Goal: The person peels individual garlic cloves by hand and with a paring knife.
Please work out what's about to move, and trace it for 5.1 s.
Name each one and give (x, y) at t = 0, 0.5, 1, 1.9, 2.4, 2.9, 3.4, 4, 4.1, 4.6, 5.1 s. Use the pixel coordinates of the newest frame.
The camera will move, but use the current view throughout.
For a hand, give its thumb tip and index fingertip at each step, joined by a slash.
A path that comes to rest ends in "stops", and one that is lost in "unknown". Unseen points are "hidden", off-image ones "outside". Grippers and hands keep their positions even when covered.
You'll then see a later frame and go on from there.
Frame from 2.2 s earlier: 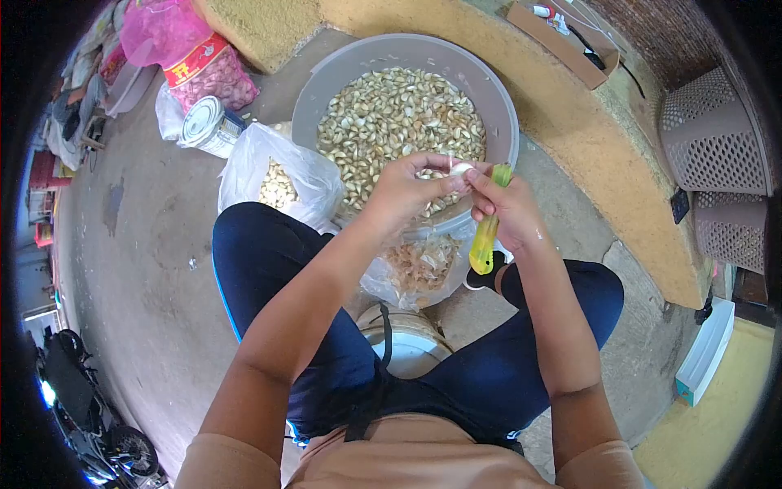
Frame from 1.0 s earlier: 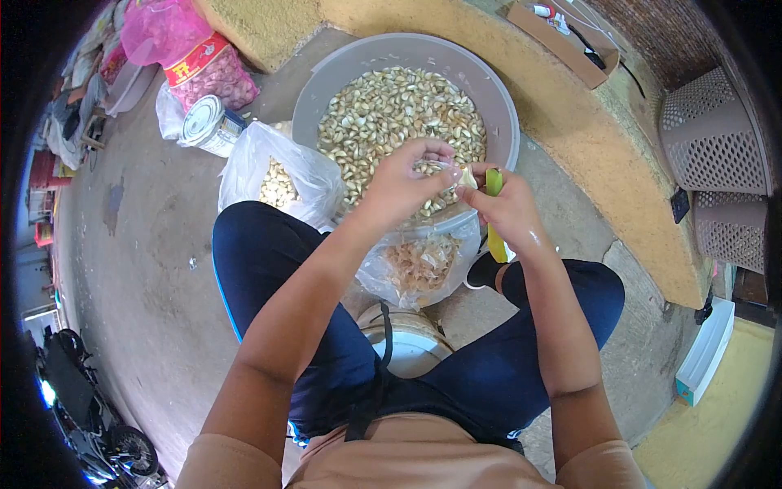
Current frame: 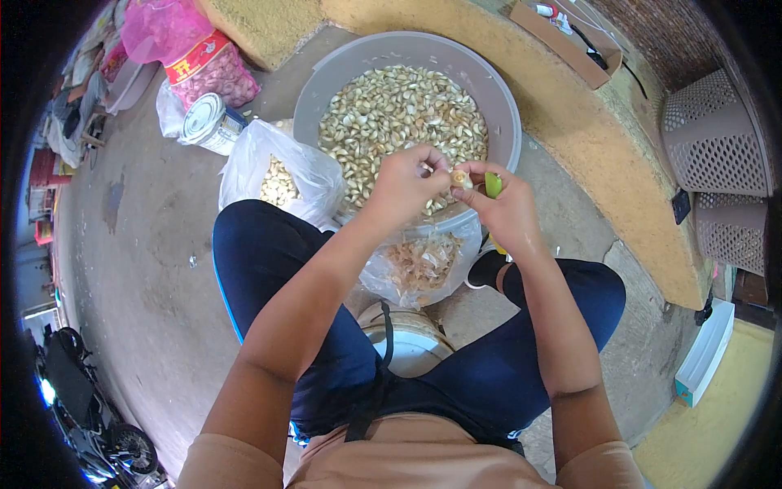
yellow-green paring knife: (494, 187) (496, 224) (483, 228) (496, 220) (497, 193) (493, 229) (493, 229) (495, 227) (494, 227) (498, 221) (492, 192)
large garlic clove: (462, 180) (466, 176) (464, 176) (474, 178) (469, 189) (470, 175) (466, 179) (463, 184) (464, 185) (483, 165) (468, 186)
left hand: (446, 177)/(440, 176) (454, 179)/(453, 167) (451, 175)/(449, 174) (456, 176)/(457, 169) (453, 191)/(454, 183) (456, 185)/(452, 180) (449, 171)/(452, 163) (451, 175)/(448, 172) (452, 173)/(449, 172) (453, 178)/(455, 173) (457, 186)/(451, 178)
right hand: (457, 193)/(461, 174) (462, 191)/(462, 176) (461, 180)/(454, 172) (466, 190)/(469, 171) (469, 202)/(469, 173) (462, 193)/(465, 174) (462, 195)/(461, 175) (460, 203)/(461, 176) (460, 202)/(461, 175) (479, 180)/(478, 160) (458, 199)/(473, 175)

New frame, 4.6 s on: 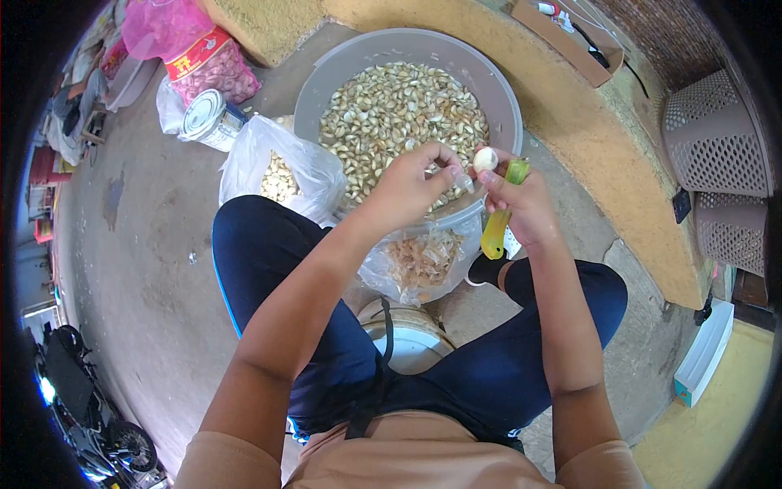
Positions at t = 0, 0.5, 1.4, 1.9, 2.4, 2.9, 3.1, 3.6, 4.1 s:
yellow-green paring knife: (500, 216) (493, 187) (482, 236) (341, 186) (447, 200) (512, 190) (508, 182) (510, 167) (493, 178)
large garlic clove: (485, 160) (469, 181) (446, 200) hidden hidden hidden hidden hidden hidden
small garlic clove: hidden hidden hidden hidden hidden hidden hidden (451, 209) (440, 184)
left hand: (455, 173)/(457, 168) (458, 180)/(452, 173) (430, 266)/(438, 259) (438, 261)/(447, 248) (432, 268)/(437, 261) (430, 258)/(431, 252) (433, 261)/(434, 249) (453, 212)/(460, 203) (451, 195)/(449, 176)
right hand: (480, 175)/(479, 155) (460, 194)/(474, 170) (447, 211)/(445, 201) (337, 201)/(346, 186) (437, 209)/(434, 193) (498, 196)/(498, 183) (493, 188)/(492, 174) (501, 172)/(499, 163) (465, 189)/(465, 184)

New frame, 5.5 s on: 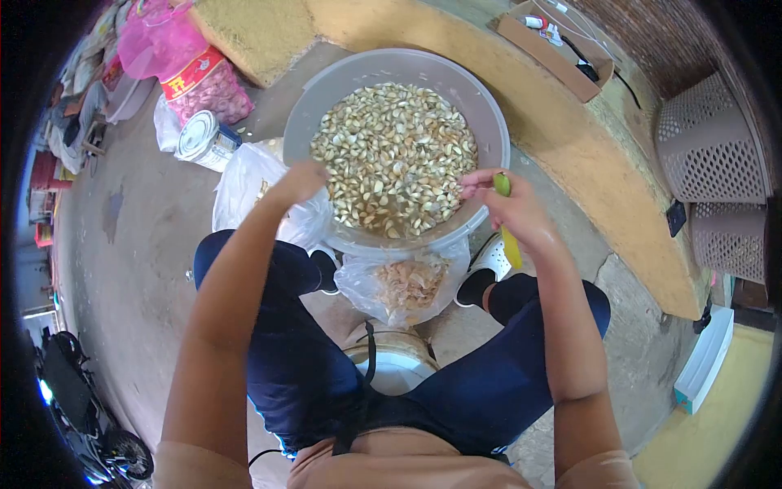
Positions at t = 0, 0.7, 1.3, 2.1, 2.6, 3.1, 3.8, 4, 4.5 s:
yellow-green paring knife: (507, 226) (511, 196) (495, 199) (497, 196) (478, 175) (453, 201) (480, 246) (453, 255) hidden
handful of garlic cloves: hidden hidden hidden (419, 216) (421, 181) (385, 204) (403, 217) (393, 215) (393, 212)
left hand: (327, 175)/(323, 179) (394, 216)/(393, 215) (420, 193)/(424, 182) (427, 207)/(429, 208) (421, 161)/(433, 165) (376, 182)/(400, 180) (404, 199)/(425, 187) (398, 188)/(414, 178) (397, 185)/(406, 180)
right hand: (477, 192)/(469, 182) (498, 193)/(498, 188) (481, 198)/(480, 190) (482, 193)/(479, 191) (456, 176)/(462, 171) (430, 198)/(427, 187) (445, 217)/(449, 220) (439, 268)/(447, 263) (426, 277)/(429, 275)

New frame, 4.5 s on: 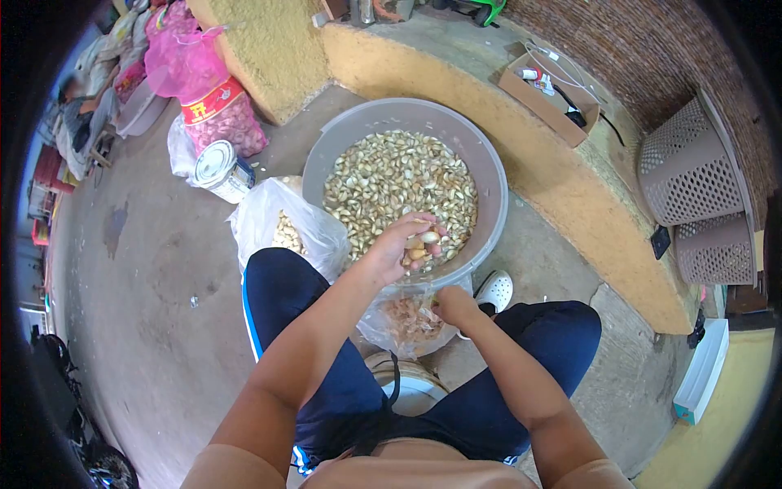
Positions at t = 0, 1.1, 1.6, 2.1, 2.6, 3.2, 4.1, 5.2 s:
yellow-green paring knife: hidden (438, 250) (476, 271) (485, 271) (480, 262) (480, 268) (478, 275) hidden
left hand: (425, 225)/(431, 221) (427, 225)/(434, 230) (431, 216)/(433, 216) (443, 238)/(439, 230) (440, 239)/(432, 236) (435, 234)/(434, 241) (427, 224)/(429, 229) (431, 321)/(433, 311)
right hand: (439, 307)/(441, 305) (426, 258)/(431, 244) (451, 233)/(453, 230) (455, 238)/(460, 234) (452, 241)/(452, 237) (451, 247)/(447, 243) (463, 242)/(453, 227) (396, 257)/(404, 254)

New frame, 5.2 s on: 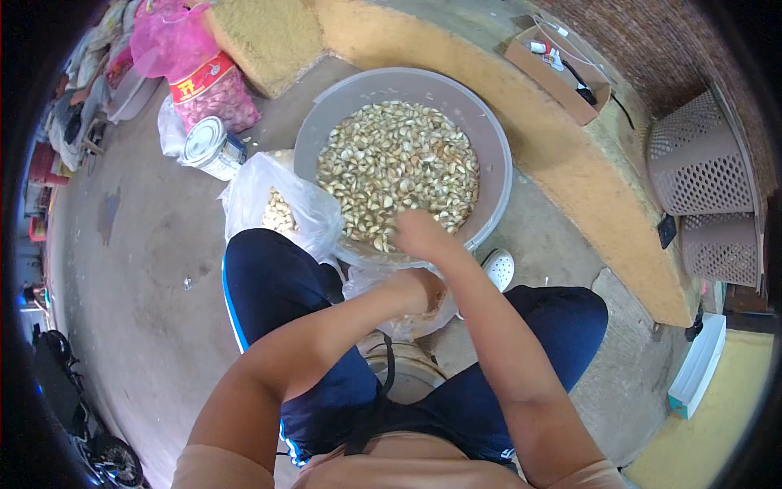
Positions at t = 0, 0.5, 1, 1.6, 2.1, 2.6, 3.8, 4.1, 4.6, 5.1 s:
yellow-green paring knife: hidden (441, 196) (481, 241) (487, 259) (482, 221) (480, 255) (481, 249) (481, 255) (476, 252) (484, 246)
handful of garlic cloves: hidden hidden (435, 249) (430, 233) (423, 218) (425, 217) (421, 211) (419, 211) (416, 212) (413, 205)
garlic clove: hidden hidden (441, 233) (458, 212) (457, 217) (454, 211) (451, 220) (450, 221) (447, 219) (455, 208)
left hand: (429, 305)/(431, 294) (451, 275)/(451, 274) (444, 221)/(464, 222) (438, 206)/(446, 212) (449, 217)/(444, 218) (444, 218)/(438, 212) (436, 220)/(432, 219) (436, 222)/(433, 221) (432, 215)/(432, 217) (443, 213)/(440, 211)
right hand: (391, 235)/(400, 232) (423, 205)/(424, 196) (453, 242)/(455, 230) (461, 220)/(461, 213) (461, 226)/(467, 209) (456, 217)/(458, 213) (452, 227)/(445, 218) (454, 226)/(442, 220) (452, 223)/(437, 213) (460, 213)/(451, 195)

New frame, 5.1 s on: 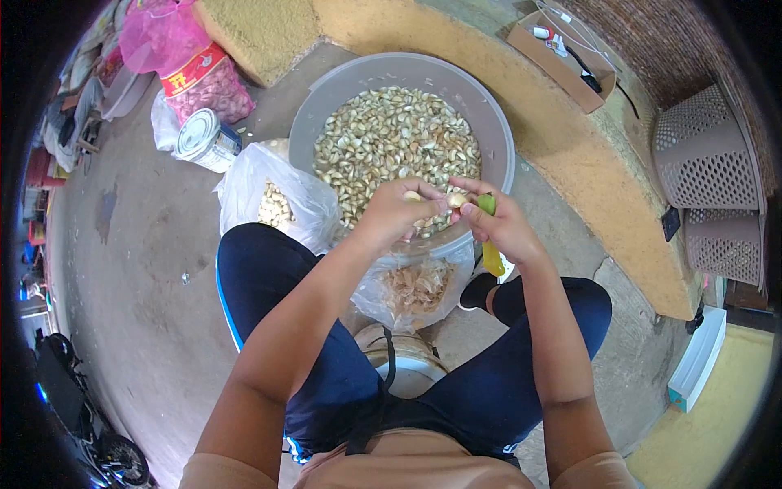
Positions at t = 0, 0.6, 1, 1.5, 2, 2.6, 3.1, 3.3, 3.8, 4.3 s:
yellow-green paring knife: (489, 240) (492, 211) (492, 206) (493, 209) (483, 251) (478, 250) (485, 249) (483, 249) (483, 252) (470, 260)
handful of garlic cloves: (413, 197) (416, 195) (419, 197) (424, 205) (432, 214) (433, 217) (431, 213) (430, 210) stops
garlic clove: (457, 199) (450, 196) (452, 198) (452, 203) (457, 208) (462, 208) (461, 205) (458, 205) (454, 205) (453, 214)
left hand: (445, 205)/(441, 203) (444, 197)/(440, 201) (447, 199)/(443, 203) (447, 205)/(441, 206) (446, 216)/(443, 212) (451, 217)/(447, 214) (455, 217)/(445, 214) (456, 214)/(446, 215) (454, 209)/(445, 214) (447, 208)/(439, 206)
right hand: (463, 205)/(453, 185) (465, 208)/(462, 192) (469, 197)/(470, 192) (463, 206)/(465, 199) (463, 200)/(459, 204) (471, 195)/(463, 198) (475, 192)/(473, 195) (472, 194)/(470, 196) (459, 200)/(454, 213) (462, 197)/(448, 201)

